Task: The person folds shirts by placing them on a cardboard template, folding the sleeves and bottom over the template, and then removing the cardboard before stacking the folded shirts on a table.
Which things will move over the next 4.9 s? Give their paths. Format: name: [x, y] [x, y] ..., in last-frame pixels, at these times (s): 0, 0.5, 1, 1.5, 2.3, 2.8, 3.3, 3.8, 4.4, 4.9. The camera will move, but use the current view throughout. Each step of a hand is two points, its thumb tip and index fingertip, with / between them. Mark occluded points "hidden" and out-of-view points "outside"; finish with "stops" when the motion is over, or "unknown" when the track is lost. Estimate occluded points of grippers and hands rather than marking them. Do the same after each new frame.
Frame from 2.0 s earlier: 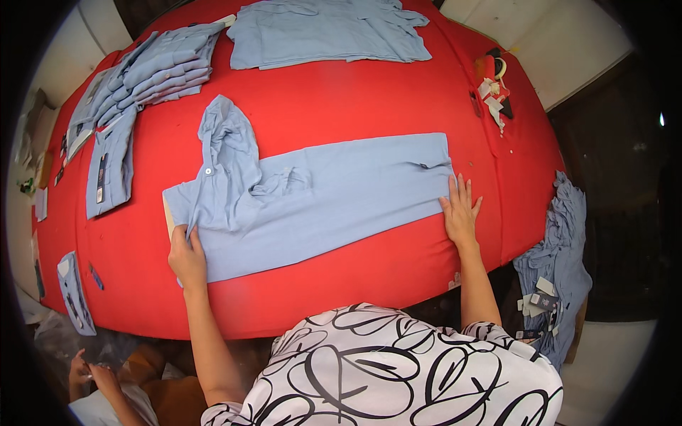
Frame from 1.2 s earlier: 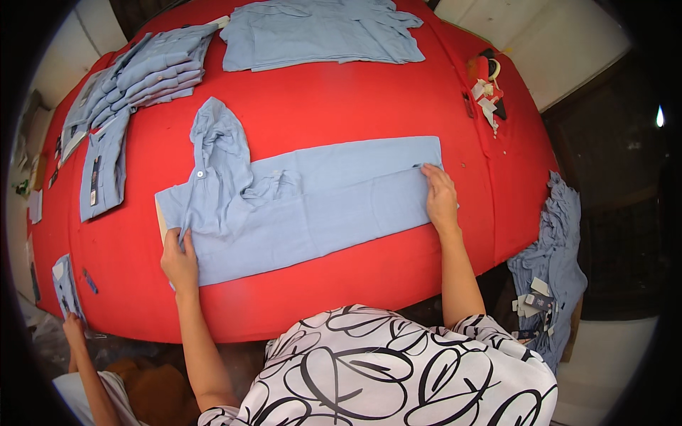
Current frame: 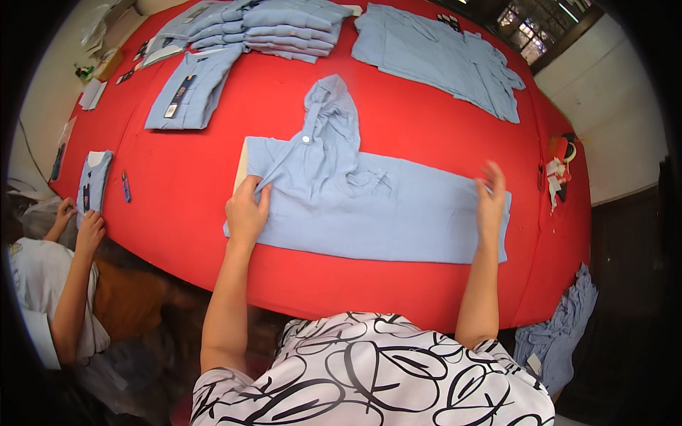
light blue buttoned shirt with hang tag: [357, 204] [357, 198] [375, 204] [383, 208] [381, 209] [382, 210] [394, 208] [384, 208] [379, 206] [376, 207]
dark red thread snips: [540, 177] [540, 177] [540, 177] [540, 177] [540, 177] [540, 177] [540, 177] [535, 178] [396, 203] [393, 203]
left hand: [266, 185]/[258, 181] [272, 198]/[274, 188] [275, 187]/[272, 175] [336, 205]/[349, 184] [335, 205]/[348, 191] [339, 204]/[345, 190] [364, 202]/[365, 196] [368, 199]/[367, 195] [368, 186]/[365, 191] [370, 186]/[365, 191]
right hand: [479, 177]/[485, 162] [344, 89]/[333, 79] [411, 243]/[401, 240] [394, 241]/[383, 222] [380, 198]/[378, 195] [497, 206]/[489, 204] [536, 208]/[536, 203] [531, 181]/[537, 179] [381, 213]/[385, 200] [380, 210]/[381, 201]

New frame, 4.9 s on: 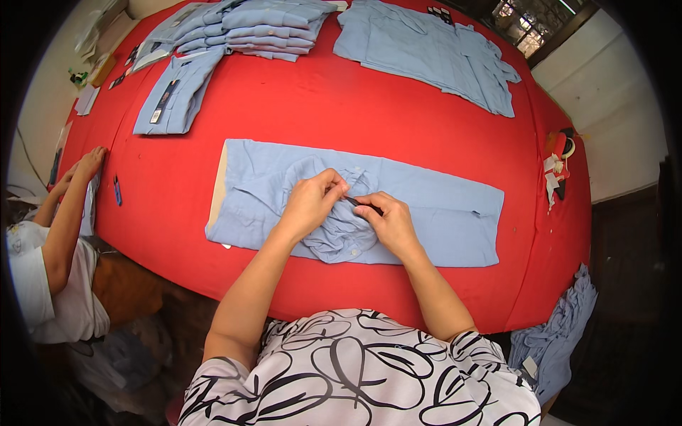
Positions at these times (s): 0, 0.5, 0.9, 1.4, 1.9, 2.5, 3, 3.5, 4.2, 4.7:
light blue buttoned shirt with hang tag: [352, 208] [366, 209] [361, 208] [353, 205] [336, 200] [331, 199] [328, 199] [289, 190] [297, 203] [327, 196]
dark red thread snips: [362, 204] [532, 168] [538, 184] stops
left hand: [344, 186]/[340, 191] [257, 259]/[250, 259] [341, 231]/[342, 197] [348, 220]/[343, 187] [355, 224]/[355, 198] [356, 221]/[357, 199] [371, 223]/[370, 199] [270, 164]/[267, 154] [250, 205]/[239, 206] [283, 223]/[254, 195]
right hand: [356, 210]/[358, 201] [531, 168]/[539, 166] [482, 228]/[496, 229] [447, 217]/[460, 197] [450, 218]/[454, 209] [380, 241]/[386, 223] [436, 218]/[444, 214] [398, 219]/[390, 211] [331, 180]/[346, 148] [314, 183]/[323, 152]

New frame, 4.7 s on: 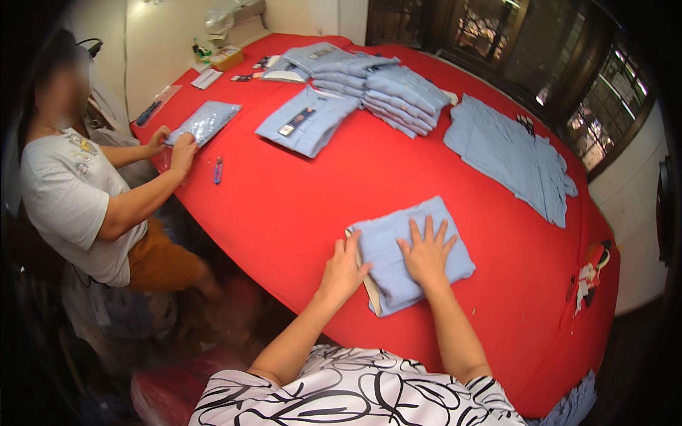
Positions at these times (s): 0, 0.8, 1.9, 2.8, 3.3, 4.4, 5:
light blue buttoned shirt with hang tag: [410, 256] [425, 248] [428, 241] [429, 245] [427, 244] [427, 255] [405, 290]
left hand: [369, 265]/[354, 233] [380, 263]/[373, 253] [387, 280]/[383, 269] [384, 273]/[372, 257] [378, 277]/[365, 264] [388, 280]/[383, 260] [342, 216]/[348, 220]
right hand: [402, 242]/[417, 220] [410, 216]/[421, 192] [468, 288]/[468, 282] [450, 291]/[461, 288] [464, 235]/[466, 235] [447, 308]/[453, 289] [479, 239]/[490, 232]

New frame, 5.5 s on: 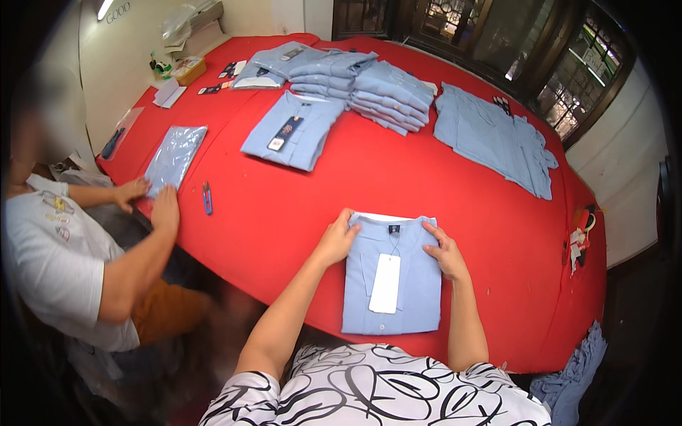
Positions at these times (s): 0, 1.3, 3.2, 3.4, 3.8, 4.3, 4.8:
light blue buttoned shirt with hang tag: [392, 274] [298, 122] stops
pile of unfolded light blue shirts: [493, 136] [490, 130] [530, 214] [530, 214] [497, 188] [488, 147] [489, 149]
left hand: [359, 227]/[354, 215] [455, 249]/[478, 223] unknown
right hand: [424, 246]/[423, 223] [452, 146]/[459, 141] unknown

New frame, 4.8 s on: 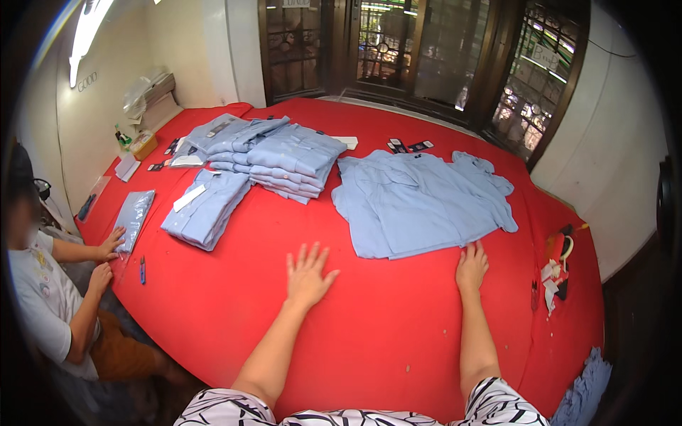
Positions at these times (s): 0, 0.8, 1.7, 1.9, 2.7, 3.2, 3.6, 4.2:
light blue buttoned shirt with hang tag: [207, 204] [207, 204] [207, 204] [207, 204] [205, 204] [232, 262] [290, 334] [296, 330]
small stack of folded light blue shirts: [208, 211] [208, 211] [208, 211] [208, 211] [206, 210] [237, 269] [296, 336] [298, 336]
left hand: [335, 272]/[322, 247] [288, 269]/[272, 252] [278, 269]/[275, 257] [244, 271]/[245, 263] [182, 226]/[194, 238] [232, 297]/[233, 289] [293, 377]/[300, 369] [311, 382]/[312, 353]
right hand: [464, 253]/[473, 241] [454, 289]/[467, 279] [429, 301]/[432, 288] [332, 386]/[324, 374] [334, 380]/[328, 368] [335, 378]/[337, 362] [303, 382]/[302, 362] [331, 300]/[335, 288]

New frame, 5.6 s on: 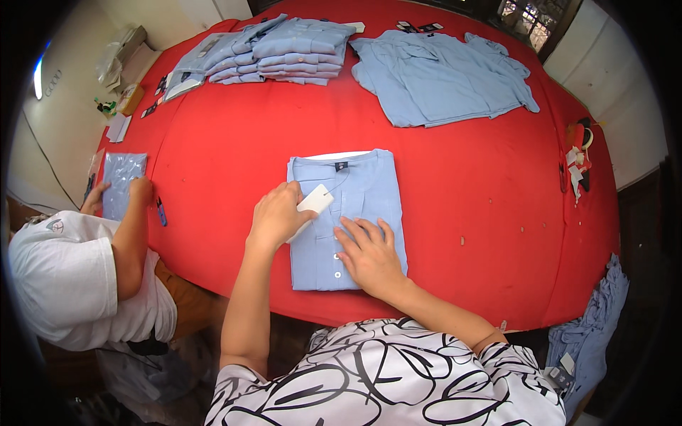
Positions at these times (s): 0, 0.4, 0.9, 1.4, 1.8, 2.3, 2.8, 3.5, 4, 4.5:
light blue buttoned shirt with hang tag: [346, 220] [344, 220] [340, 220] [345, 219] [349, 215] [342, 219] [345, 224] [347, 224] [344, 224] [309, 205]
small stack of folded light blue shirts: [347, 224] [347, 224] [342, 224] [348, 223] [351, 219] [343, 223] [345, 228] [347, 228] [345, 228] [310, 209]
left hand: [316, 215]/[297, 206] [334, 236]/[315, 219] [277, 181]/[272, 164] [302, 171]/[301, 160] [219, 94]/[181, 76] [265, 201]/[251, 212] [312, 219]/[293, 206] [309, 172]/[306, 158] [299, 173]/[292, 156] [278, 155]/[277, 139]
right hand: [341, 256]/[339, 232] [357, 245]/[354, 227] [387, 185]/[387, 167] [383, 166]/[386, 155] [389, 162]/[393, 152] [403, 177]/[407, 164] [383, 233]/[395, 200] [385, 235]/[396, 202] [387, 241]/[397, 207] [340, 227]/[350, 188]

